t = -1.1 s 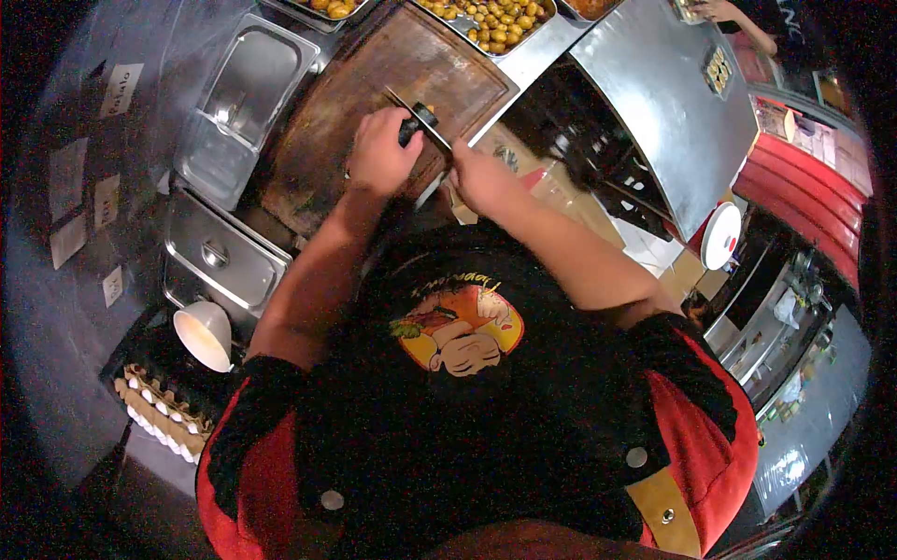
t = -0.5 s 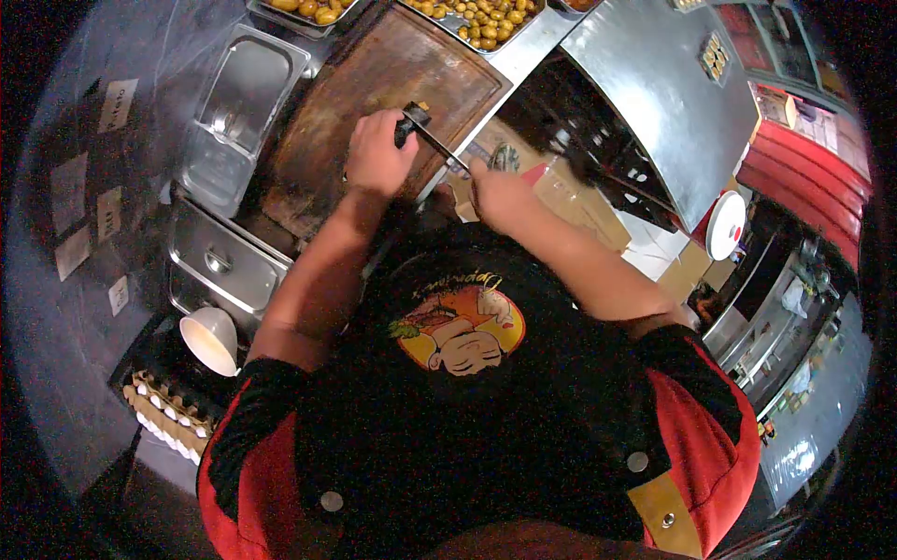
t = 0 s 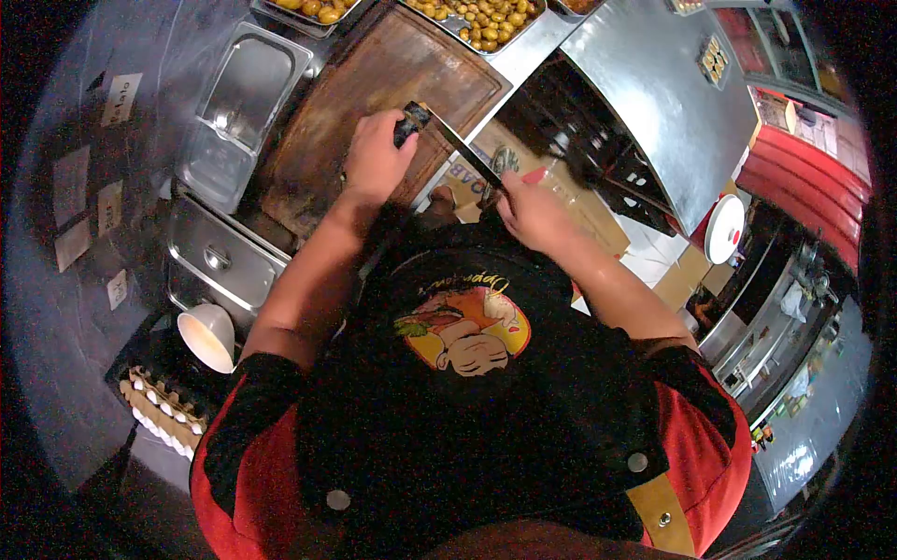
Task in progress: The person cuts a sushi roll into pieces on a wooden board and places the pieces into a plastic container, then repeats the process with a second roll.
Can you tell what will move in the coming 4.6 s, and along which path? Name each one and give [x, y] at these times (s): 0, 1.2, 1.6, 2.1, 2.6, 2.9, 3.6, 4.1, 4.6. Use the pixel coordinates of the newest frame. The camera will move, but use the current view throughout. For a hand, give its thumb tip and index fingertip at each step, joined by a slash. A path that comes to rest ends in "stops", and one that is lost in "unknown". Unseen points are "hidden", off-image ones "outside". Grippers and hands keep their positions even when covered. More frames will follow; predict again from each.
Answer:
kitchen knife with wooden handle: [468, 154] [407, 127] [391, 115] [404, 125] [459, 162] [415, 140] [386, 122] [389, 125] [400, 137]
left hand: [413, 134]/[400, 115] [408, 137]/[398, 120] [407, 139]/[398, 120] [408, 139]/[399, 119] [410, 138]/[397, 119] [402, 146]/[387, 124] [400, 145]/[390, 125] [401, 145]/[393, 127] [401, 150]/[389, 133]
right hand: [502, 196]/[508, 185] [440, 168]/[450, 155] [423, 152]/[433, 141] [433, 164]/[442, 152] [498, 204]/[505, 193] [449, 180]/[460, 170] [419, 160]/[430, 146] [421, 160]/[432, 152] [433, 175]/[441, 164]

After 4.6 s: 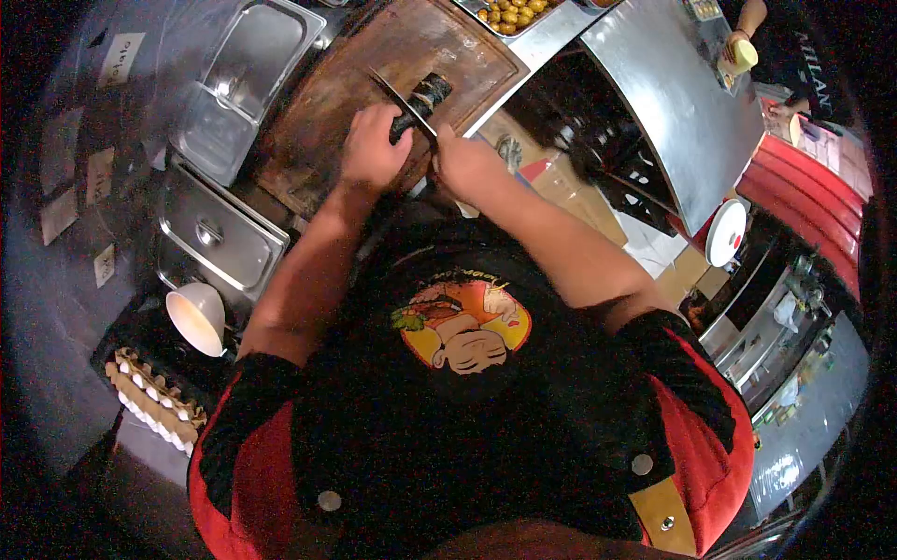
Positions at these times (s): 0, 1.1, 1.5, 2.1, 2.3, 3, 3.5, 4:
kitchen knife with wooden handle: [412, 112] [490, 40] [490, 40] [490, 40] [490, 40] [448, 48] [407, 109] [402, 109]
right hand: [442, 155]/[451, 144] [642, 413]/[592, 417] [740, 533]/outside [756, 498]/[718, 559] [509, 76]/[489, 66] [485, 89]/[495, 67] [444, 159]/[456, 146] [436, 155]/[448, 143]

